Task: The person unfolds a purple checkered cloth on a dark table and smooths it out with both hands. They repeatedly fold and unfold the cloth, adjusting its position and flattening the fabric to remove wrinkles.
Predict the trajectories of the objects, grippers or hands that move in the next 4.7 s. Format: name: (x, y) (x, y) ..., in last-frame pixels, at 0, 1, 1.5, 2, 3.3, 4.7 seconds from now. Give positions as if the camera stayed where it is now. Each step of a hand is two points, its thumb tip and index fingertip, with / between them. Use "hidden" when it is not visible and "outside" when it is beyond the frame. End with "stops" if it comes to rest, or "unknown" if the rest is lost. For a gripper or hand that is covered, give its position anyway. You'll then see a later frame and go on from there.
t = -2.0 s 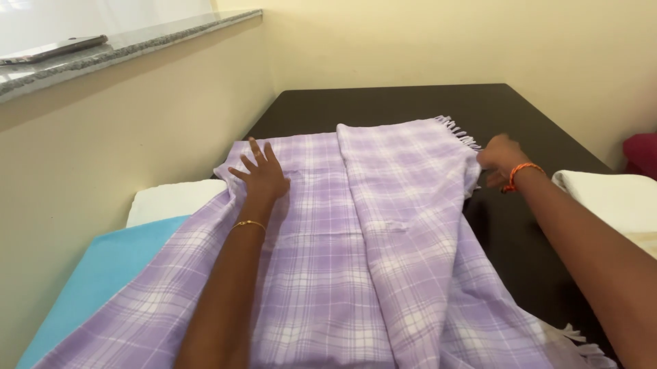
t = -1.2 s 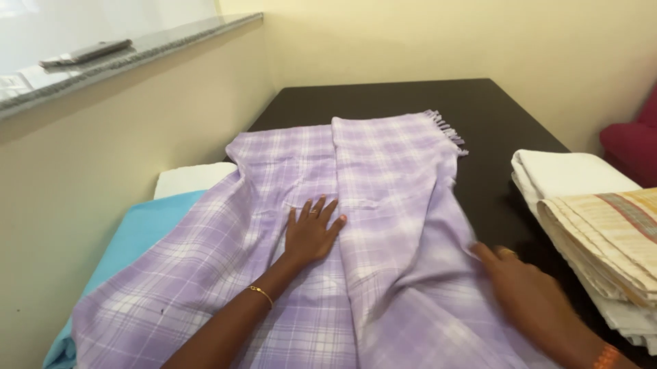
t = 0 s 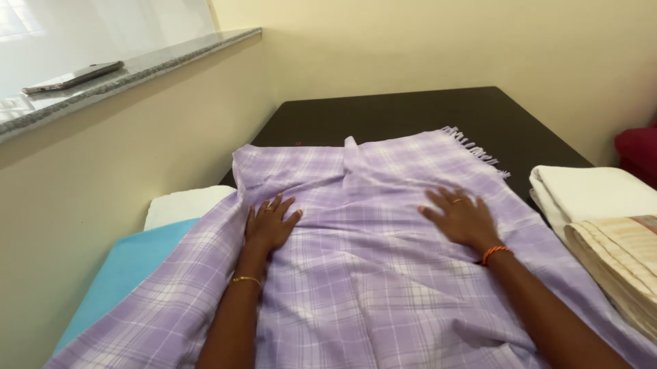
purple checkered cloth: (344, 256) (361, 262) (342, 259) (341, 267) (334, 270) (355, 287)
left hand: (302, 213)/(294, 197) (207, 185)/(190, 201) (193, 190)/(189, 186) (196, 209)/(168, 211) outside/(225, 354) outside
right hand: (418, 211)/(425, 192) (243, 349)/(247, 324) (259, 353)/(257, 329) (283, 352)/(276, 321) (502, 364)/(483, 305) outside/(604, 360)

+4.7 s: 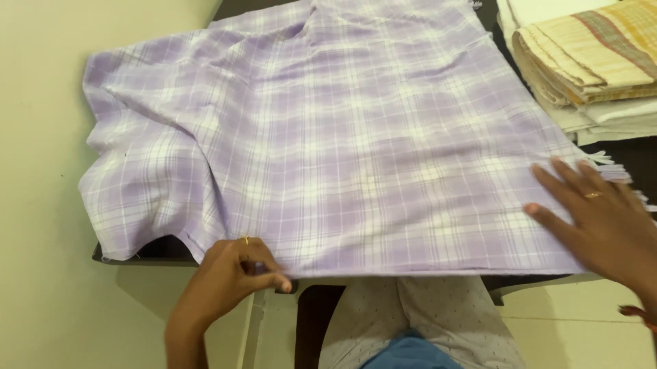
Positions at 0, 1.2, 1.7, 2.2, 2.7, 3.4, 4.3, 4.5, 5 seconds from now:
purple checkered cloth: (328, 133) (328, 144) (331, 144) (329, 143) (323, 152) (331, 149) (320, 153) (315, 164) (329, 141)
left hand: (288, 275)/(280, 270) (195, 209)/(179, 232) (129, 224)/(112, 220) (78, 277)/(79, 270) (375, 187)/(372, 149) (394, 234)/(367, 190) (368, 181)/(358, 137) (397, 220)/(394, 174) (403, 209)/(407, 171)
right hand: (530, 214)/(539, 171) (438, 204)/(440, 169) (438, 204)/(440, 169) (507, 213)/(519, 171) (382, 212)/(372, 179) (514, 207)/(552, 172) (489, 144)/(530, 131) (460, 127)/(473, 132) outside

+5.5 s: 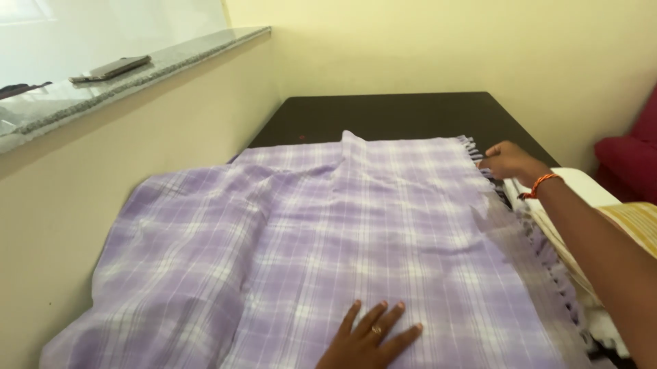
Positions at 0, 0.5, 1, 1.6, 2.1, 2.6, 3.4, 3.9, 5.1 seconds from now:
purple checkered cloth: (334, 256) (341, 247) (340, 247) (338, 249) (347, 271) (349, 270) (344, 263) (349, 271) (347, 284)
left hand: outside/(414, 327) (410, 340)/(414, 310) (333, 196)/(323, 179) (287, 193)/(271, 175) (398, 238)/(384, 209) (350, 229)/(334, 208) (340, 206)/(325, 187) (403, 322)/(397, 274) outside/(295, 356)
right hand: (477, 164)/(487, 161) (401, 194)/(409, 167) (393, 205)/(401, 187) (420, 245)/(426, 218) (430, 242)/(429, 217) (466, 227)/(471, 205) (456, 202)/(458, 180) (415, 351)/(414, 291) outside

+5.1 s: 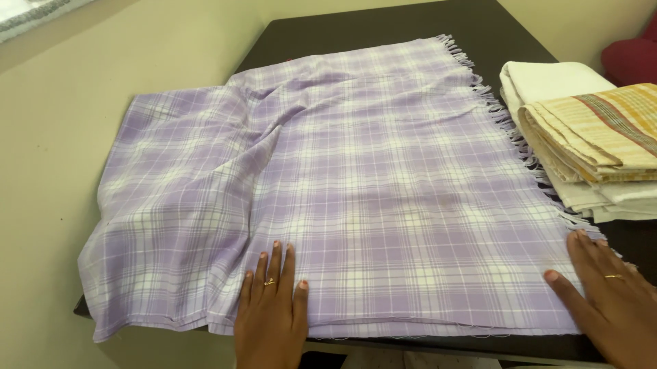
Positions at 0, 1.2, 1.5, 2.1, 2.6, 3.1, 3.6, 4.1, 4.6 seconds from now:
left hand: (302, 281)/(290, 244) (355, 287)/(331, 244) (383, 239)/(364, 194) (390, 256)/(385, 223) (330, 241)/(311, 211) (328, 251)/(305, 218) (371, 233)/(364, 204) (348, 234)/(324, 203) (319, 256)/(292, 223)
right hand: (551, 276)/(578, 236) (536, 287)/(564, 245) (458, 247)/(464, 210) (405, 269)/(413, 222) (493, 248)/(511, 209) (503, 257)/(521, 217) (379, 242)/(378, 210) (446, 243)/(465, 200) (477, 272)/(500, 226)

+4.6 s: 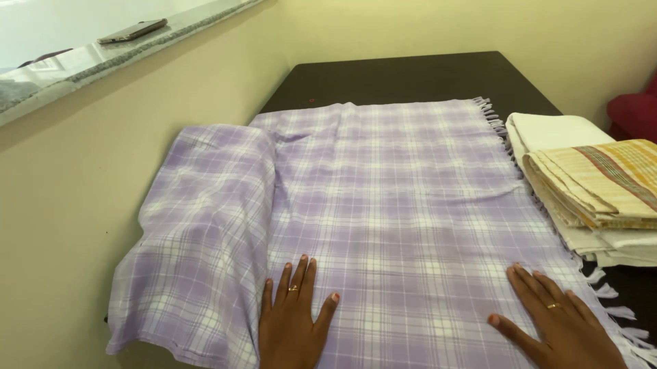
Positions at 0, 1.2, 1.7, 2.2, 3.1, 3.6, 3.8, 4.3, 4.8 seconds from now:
purple checkered cloth: (354, 231) (356, 231) (345, 212) (348, 213) (350, 211) stops
left hand: (335, 293)/(309, 258) (358, 211)/(337, 191) (379, 193)/(377, 181) (385, 196)/(377, 178) (404, 188)/(401, 163) (417, 179)/(391, 159) (409, 176)/(381, 156) (384, 165)/(364, 150) (434, 195)/(436, 166)
right hand: (494, 319)/(517, 273) (475, 217)/(496, 192) (390, 185)/(402, 180) (392, 194)/(414, 173) (420, 177)/(417, 164) (420, 171)/(435, 155) (436, 170)/(455, 152) (476, 161)/(497, 147) (406, 161)/(411, 158)

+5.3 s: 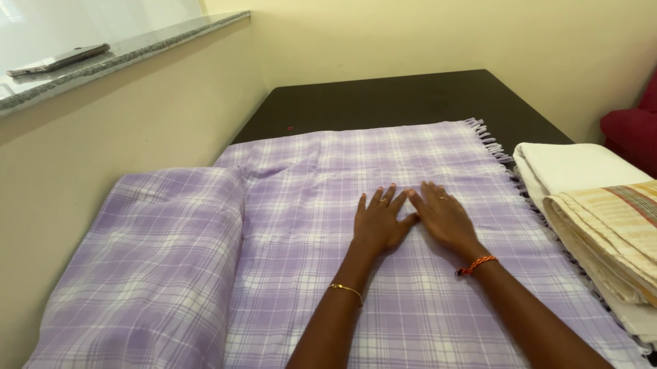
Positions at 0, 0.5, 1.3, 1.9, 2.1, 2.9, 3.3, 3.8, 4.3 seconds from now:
left hand: (419, 215)/(405, 189) (402, 215)/(375, 187) (429, 255)/(408, 199) (444, 227)/(421, 198) (428, 219)/(403, 192) (366, 200)/(347, 183) (330, 203)/(310, 187) (327, 215)/(307, 197) (312, 243)/(292, 210)
right hand: (413, 196)/(425, 184) (425, 204)/(443, 181) (458, 197)/(479, 176) (457, 198)/(477, 177) (457, 198)/(477, 178) (448, 199)/(465, 175) (366, 241)/(370, 214) (370, 257)/(371, 219) (367, 254)/(371, 225)

